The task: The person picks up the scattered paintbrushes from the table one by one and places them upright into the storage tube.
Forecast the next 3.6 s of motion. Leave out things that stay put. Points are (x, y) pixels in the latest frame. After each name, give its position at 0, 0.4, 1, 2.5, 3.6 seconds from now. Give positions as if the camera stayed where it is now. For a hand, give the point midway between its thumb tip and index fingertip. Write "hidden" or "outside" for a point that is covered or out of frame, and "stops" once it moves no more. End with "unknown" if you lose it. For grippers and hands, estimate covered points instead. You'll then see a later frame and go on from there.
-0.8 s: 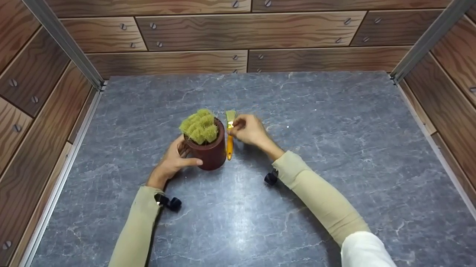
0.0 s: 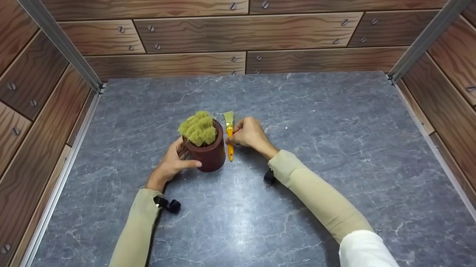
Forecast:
orange-handled paintbrush: (230, 136) (230, 137) (232, 134) (224, 100) hidden
right hand: (237, 142) (239, 142) (239, 139) (230, 114) (221, 112)

